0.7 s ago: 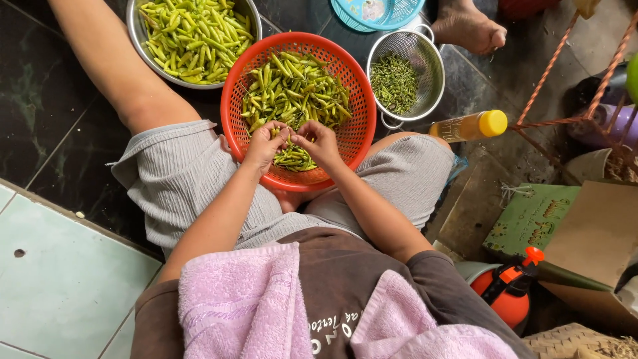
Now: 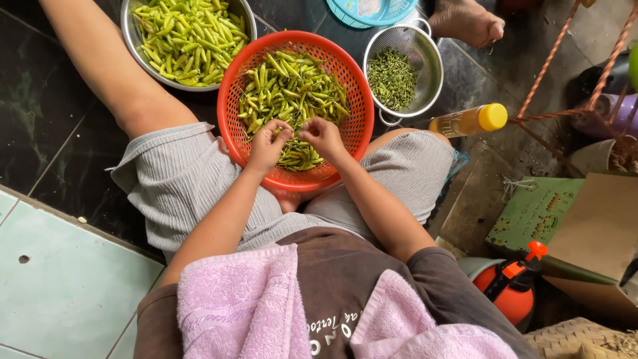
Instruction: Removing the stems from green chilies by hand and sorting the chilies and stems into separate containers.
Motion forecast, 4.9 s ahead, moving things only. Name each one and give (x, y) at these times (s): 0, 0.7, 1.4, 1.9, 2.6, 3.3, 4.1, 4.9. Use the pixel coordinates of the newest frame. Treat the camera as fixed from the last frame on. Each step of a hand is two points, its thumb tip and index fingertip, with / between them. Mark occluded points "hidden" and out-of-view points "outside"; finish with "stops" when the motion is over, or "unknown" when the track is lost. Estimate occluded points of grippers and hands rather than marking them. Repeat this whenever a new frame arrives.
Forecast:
green chili: (286, 134) (291, 134) (274, 140) hidden hidden hidden hidden hidden
green chili: hidden hidden (302, 150) (290, 140) (292, 143) hidden hidden hidden
green chili: hidden hidden hidden hidden (309, 134) (298, 144) hidden hidden
green chili: hidden hidden hidden hidden hidden hidden (303, 142) (291, 134)
left hand: (290, 127)/(293, 128) (295, 132)/(293, 132) (279, 125)/(278, 122) (293, 125)/(297, 134) (297, 134)/(296, 138) (300, 148)/(301, 149) (206, 12)/outside (296, 138)/(295, 132)
right hand: (296, 137)/(300, 132) (299, 128)/(299, 130) (297, 149)/(297, 150) (292, 135)/(294, 137) (303, 124)/(302, 122) (298, 144)/(302, 150) (315, 152)/(303, 148) (294, 133)/(294, 130)

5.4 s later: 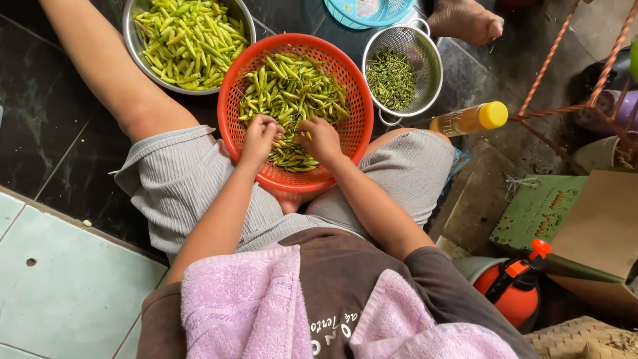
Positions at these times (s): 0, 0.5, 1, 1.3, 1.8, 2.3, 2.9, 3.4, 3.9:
green chili: hidden (298, 133) (295, 136) (289, 137) (280, 137) hidden hidden hidden hidden
green chili: hidden hidden hidden hidden hidden hidden (288, 137) (294, 137) (269, 127)
left hand: (275, 124)/(278, 123) (280, 129)/(278, 125) (300, 145)/(296, 133) (296, 140)/(296, 137) (290, 136)/(291, 134) (287, 136)/(286, 128) (294, 139)/(292, 133) (297, 146)/(296, 140) (269, 121)/(270, 114)
right hand: (295, 137)/(299, 133) (293, 139)/(298, 134) (295, 130)/(298, 127) (292, 135)/(294, 125) (302, 135)/(302, 129) (307, 138)/(309, 132) (292, 138)/(295, 135) (295, 136)/(297, 141) (296, 123)/(292, 121)

